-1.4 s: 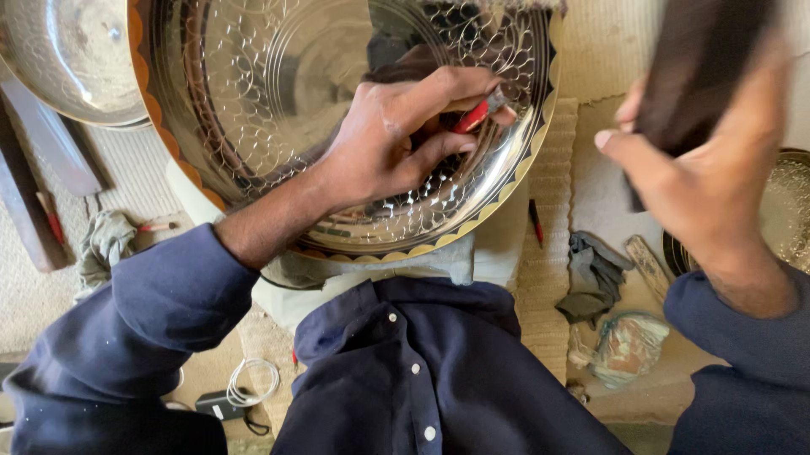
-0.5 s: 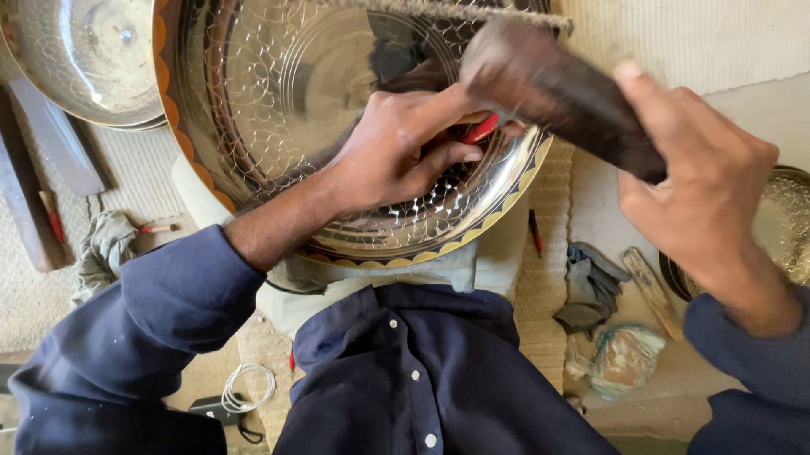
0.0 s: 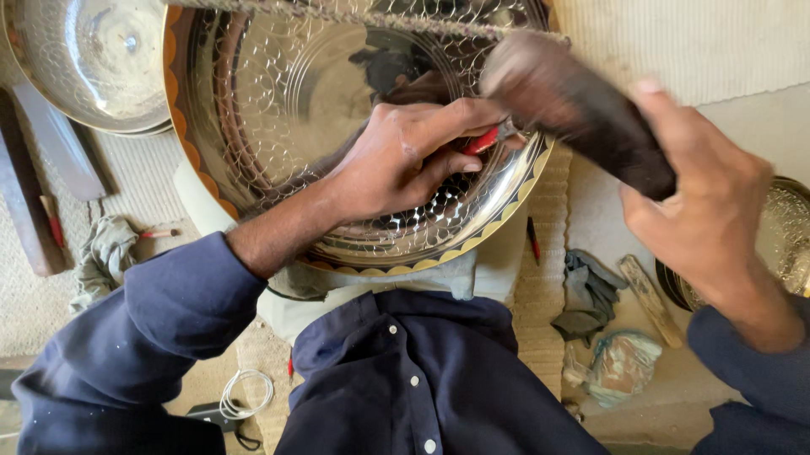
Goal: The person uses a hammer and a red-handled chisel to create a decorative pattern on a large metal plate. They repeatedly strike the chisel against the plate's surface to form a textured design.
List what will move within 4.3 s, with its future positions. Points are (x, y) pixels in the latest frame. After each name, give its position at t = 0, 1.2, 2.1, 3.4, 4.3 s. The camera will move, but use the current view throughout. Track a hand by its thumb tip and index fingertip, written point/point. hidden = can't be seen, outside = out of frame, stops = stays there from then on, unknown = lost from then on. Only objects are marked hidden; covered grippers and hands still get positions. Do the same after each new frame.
dark wooden mallet bar: (578, 111) (650, 132) (565, 92) (609, 106) (731, 107)
red-handled chisel: (482, 142) (479, 163) (477, 164) (473, 145) (493, 156)
left hand: (473, 163)/(499, 106) (483, 194)/(475, 130) (477, 193)/(471, 134) (479, 173)/(479, 114) (493, 183)/(494, 121)
right hand: (624, 163)/(677, 87) (557, 215)/(594, 189) (615, 164)/(615, 59) (604, 194)/(647, 90) (651, 174)/(726, 99)

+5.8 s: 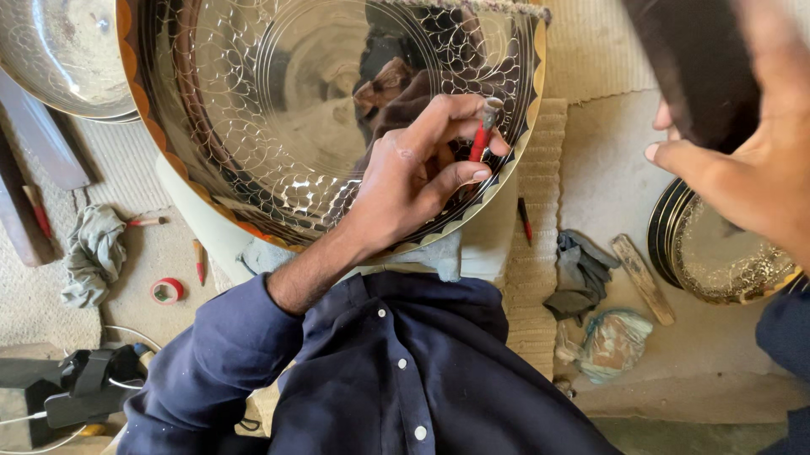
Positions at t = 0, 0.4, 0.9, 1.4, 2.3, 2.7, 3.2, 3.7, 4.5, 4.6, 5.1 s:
dark wooden mallet bar: (694, 57) (572, 95) (567, 99) (561, 106) (563, 104) (673, 60) (577, 84) (677, 68) (618, 174) (603, 149) (744, 186)
left hand: (481, 170)/(480, 105) (482, 169)/(480, 108) (482, 171)/(483, 124) (483, 178)/(486, 126) (484, 174)/(483, 126) (478, 169)/(480, 112) (479, 177)/(484, 115) (476, 171)/(486, 111) (484, 158)/(479, 94) (485, 162)/(483, 94) (478, 179)/(485, 103)
right hand: (655, 148)/(669, 23) (657, 162)/(627, 57) (656, 147)/(643, 44) (651, 151)/(642, 61) (642, 152)/(650, 46) (637, 152)/(673, 28) (643, 163)/(621, 50) (633, 146)/(657, 97) (518, 199)/(586, 164) (504, 208)/(560, 168) (670, 187)/(748, 151)

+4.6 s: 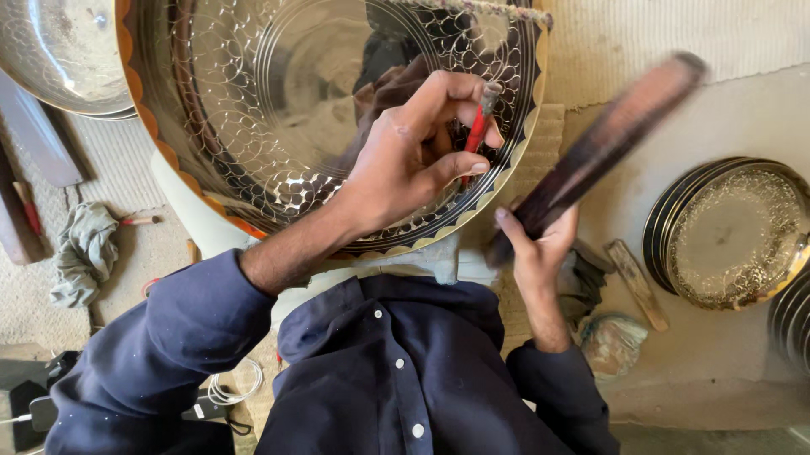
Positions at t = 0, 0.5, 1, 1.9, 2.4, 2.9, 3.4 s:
dark wooden mallet bar: (597, 152) (735, 186) (701, 78) (708, 79) (703, 64) (652, 81) (611, 87)
red-handled chisel: (477, 129) (477, 149) (481, 138) stops
left hand: (484, 162)/(482, 95) (477, 179)/(484, 103) (486, 166)/(483, 97) stops
right hand: (500, 209)/(556, 171) (663, 187)/(738, 153) (643, 154)/(698, 103) (624, 151)/(664, 42) (620, 157)/(679, 31) (616, 157)/(706, 33) (630, 151)/(677, 76)

